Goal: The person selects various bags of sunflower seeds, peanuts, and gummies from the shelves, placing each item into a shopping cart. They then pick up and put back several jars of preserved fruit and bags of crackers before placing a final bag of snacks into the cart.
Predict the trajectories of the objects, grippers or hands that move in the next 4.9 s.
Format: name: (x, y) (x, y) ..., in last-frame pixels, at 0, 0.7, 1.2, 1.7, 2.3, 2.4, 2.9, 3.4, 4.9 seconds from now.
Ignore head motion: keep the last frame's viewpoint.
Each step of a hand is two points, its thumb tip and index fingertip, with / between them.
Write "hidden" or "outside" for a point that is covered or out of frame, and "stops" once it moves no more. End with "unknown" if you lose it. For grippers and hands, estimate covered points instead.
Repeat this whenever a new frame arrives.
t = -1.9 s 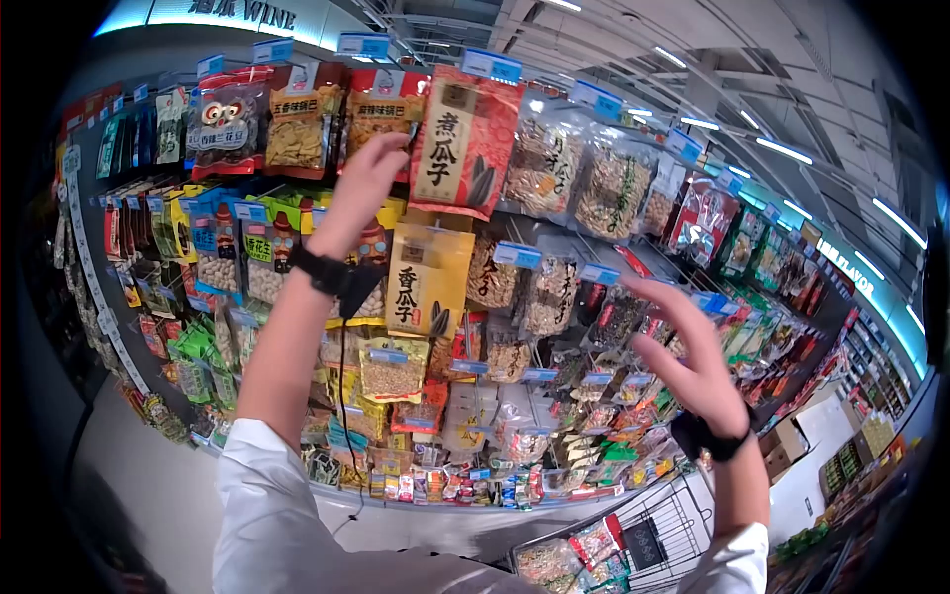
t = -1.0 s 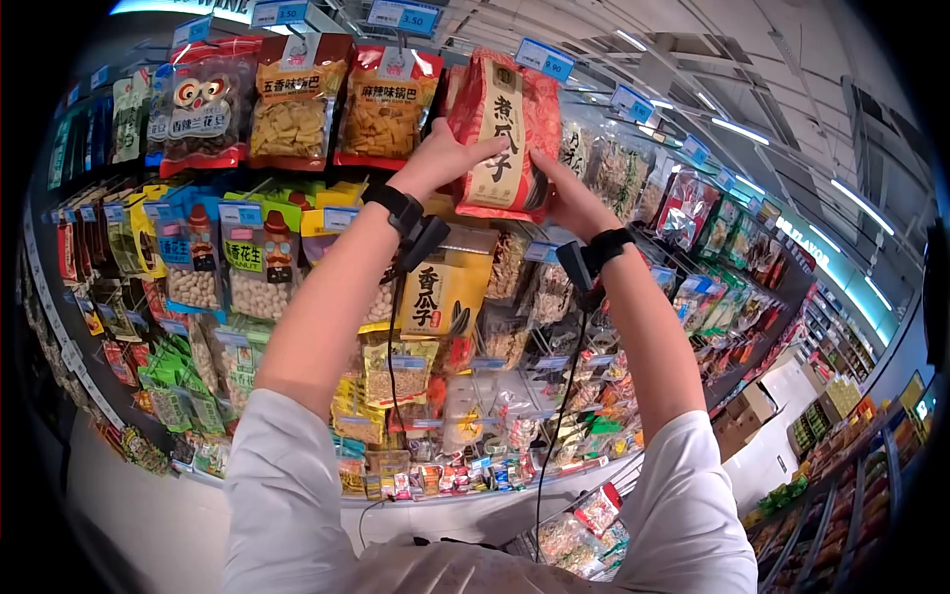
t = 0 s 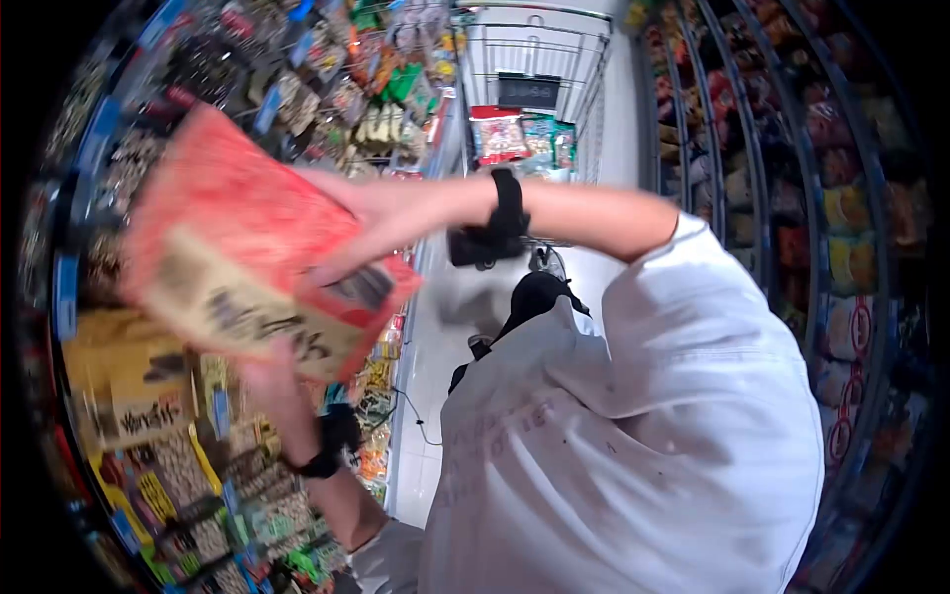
red sunflower seed bag: (264, 252) (535, 180) (528, 184) stops
wire shopping cart: (522, 126) (522, 126) (522, 126) (513, 130) (492, 163) (486, 165) (474, 186) (464, 222) (472, 240)
left hand: (273, 332)/(266, 323) (555, 132)/(546, 131) (547, 142)/(541, 136) (552, 165)/(543, 154) (375, 335)/(368, 325) (352, 371)/(346, 362) (284, 497)/(279, 485) outside unknown
right hand: (322, 285)/(268, 180) (578, 127)/(584, 123) (594, 136)/(591, 117) (580, 138)/(577, 121) (544, 198)/(542, 189) (534, 225)/(537, 220) (495, 301)/(500, 297) (436, 225)/(430, 223) unknown

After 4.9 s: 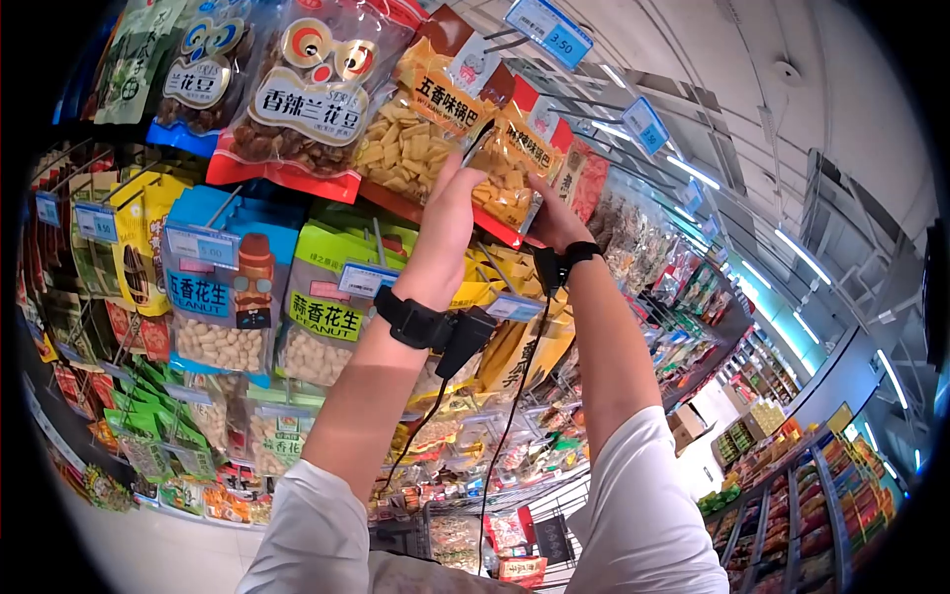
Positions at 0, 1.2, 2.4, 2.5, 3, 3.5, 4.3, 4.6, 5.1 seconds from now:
red and orange rice cracker bag: (517, 163) (592, 189) (506, 559) (515, 559) (533, 541) (521, 535) stops
wire shopping cart: (497, 542) (497, 542) (497, 542) (497, 542) (563, 544) (560, 536) (530, 537) (520, 536) (520, 536)
left hand: (477, 165)/(464, 145) (568, 218)/(549, 191) (498, 558)/(494, 545) (510, 554)/(504, 544) (532, 540)/(532, 528) (521, 534)/(523, 522) (518, 537)/(521, 528) (462, 515)/(470, 504) (266, 426)/(280, 424)
right hand: (532, 171)/(513, 170) (627, 186)/(618, 198) (521, 564)/(511, 560) (532, 561)/(522, 563) (566, 572)/(569, 573) (571, 567)/(574, 567) (564, 565)/(569, 564) (520, 586)/(524, 588) (577, 420)/(570, 416)

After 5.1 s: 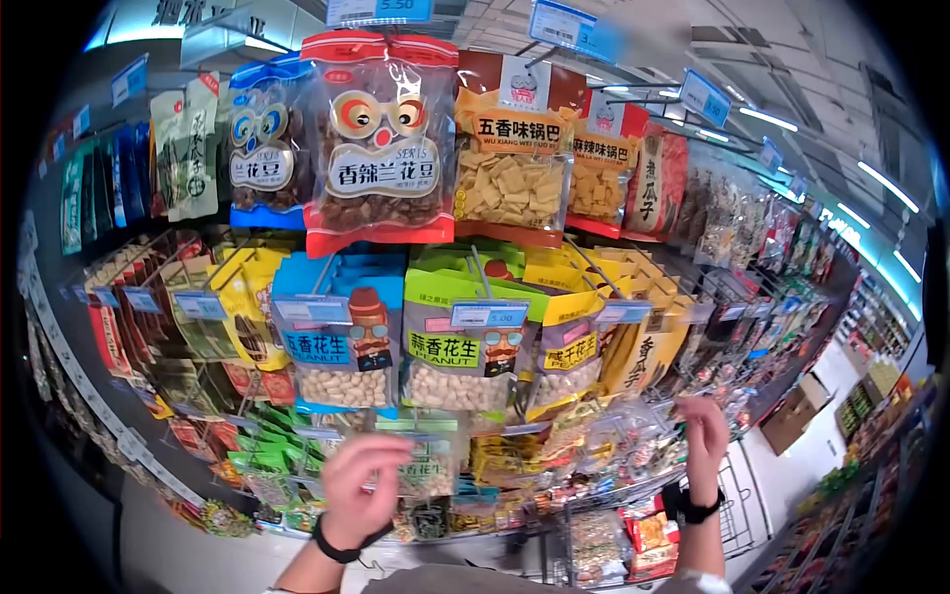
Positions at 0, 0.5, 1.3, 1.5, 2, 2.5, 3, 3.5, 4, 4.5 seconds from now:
brown and orange rice cracker bag: (514, 148) (514, 148) (607, 166) (591, 257) (566, 533) (611, 555) (643, 507) (620, 515) stops
left hand: (394, 457)/(407, 455) (430, 207)/(444, 163) (489, 214)/(498, 166) (578, 326)/(557, 227) (566, 533)/(569, 521) (621, 541)/(613, 542) (598, 549)/(592, 547) (596, 551)/(591, 551) (535, 545)/(536, 544) (422, 509)/(435, 506)
right hand: (692, 416)/(685, 412) (537, 160)/(558, 138) (654, 147)/(635, 144) (655, 296)/(666, 225) (595, 546)/(596, 517) (643, 557)/(641, 552) (658, 503)/(659, 513) (630, 521)/(627, 529) (550, 578)/(572, 569) (550, 586)/(550, 583)

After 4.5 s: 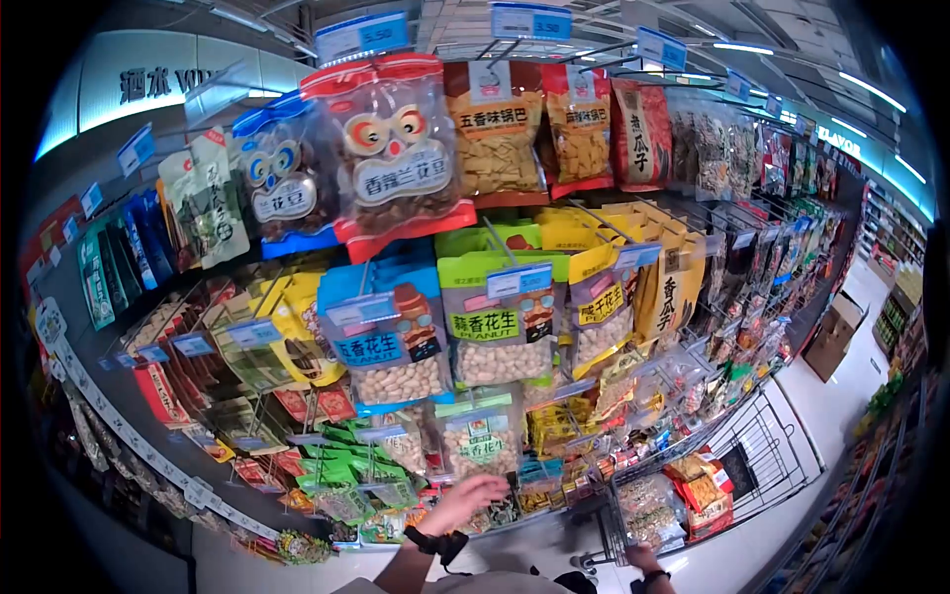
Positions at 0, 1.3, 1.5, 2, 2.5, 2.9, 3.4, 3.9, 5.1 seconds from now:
red-trimmed owl bean bags: (389, 153) (389, 128) (405, 136) (539, 440) (599, 536) (628, 543) (666, 518) (671, 532) (584, 571)
wire shopping cart: (698, 483) (705, 489) (705, 489) (705, 489) (705, 489) (705, 489) (705, 489) (705, 489) (670, 509)
left hand: (492, 483)/(503, 479) (382, 202)/(349, 155) (393, 217)/(372, 162) (503, 491)/(496, 415) (572, 550)/(586, 524) (612, 552)/(617, 535) (660, 518)/(662, 507) (666, 535)/(660, 525) (599, 570)/(608, 564)
right hand: (626, 546)/(626, 543) (431, 135)/(430, 147) (449, 133)/(450, 118) (558, 481)/(609, 414) (603, 551)/(609, 533) (640, 551)/(637, 547) (703, 566)/(698, 567) outside (690, 585)/(685, 587)

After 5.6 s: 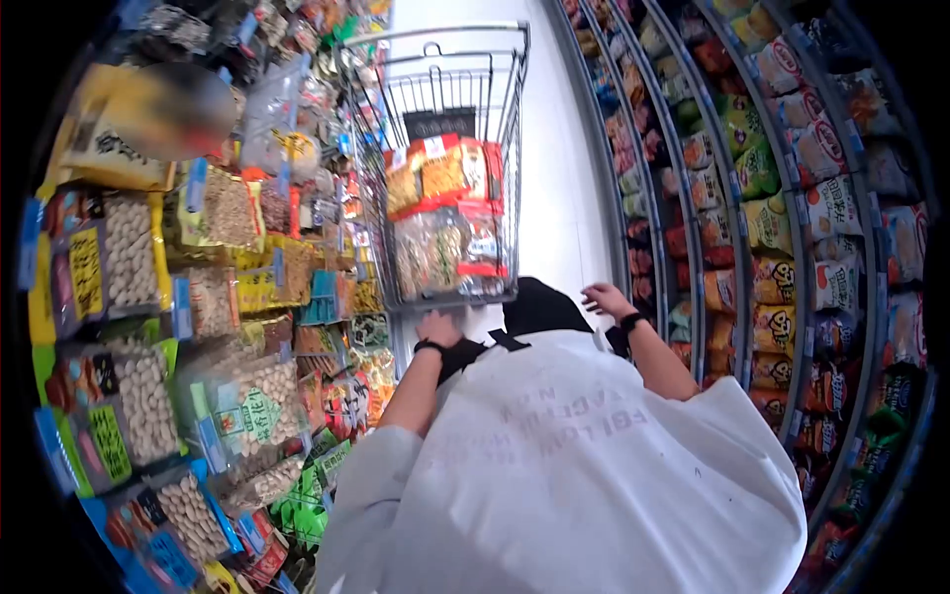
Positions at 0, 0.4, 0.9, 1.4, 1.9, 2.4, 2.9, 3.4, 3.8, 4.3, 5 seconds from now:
blue-trimmed owl bean bags: hidden hidden hidden hidden hidden hidden hidden (219, 593) (479, 358) (414, 323) (426, 313)
wire shopping cart: (445, 186) (422, 217) stops
left hand: (453, 327)/(448, 315) (374, 382)/(371, 379) outside/(288, 593) unknown
right hand: (584, 284)/(580, 289) (561, 260)/(555, 265) (490, 253)/(483, 259) outside unknown

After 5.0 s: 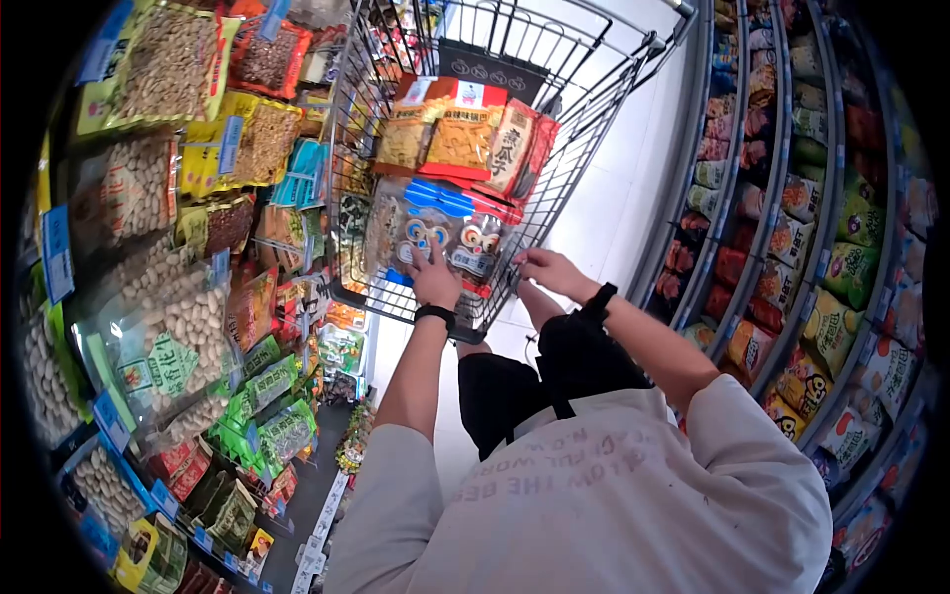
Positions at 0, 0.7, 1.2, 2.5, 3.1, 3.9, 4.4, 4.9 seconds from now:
blue-trimmed owl bean bags: (426, 235) (434, 257) stops
pale green sunflower seed bag: hidden hidden hidden hidden hidden hidden outside (337, 508)
wire shopping cart: (460, 163) (460, 150) (417, 199) stops
left hand: (452, 268)/(433, 235) (330, 458)/(329, 446) outside unknown
right hand: (522, 262)/(517, 261) (488, 289)/(489, 283) unknown

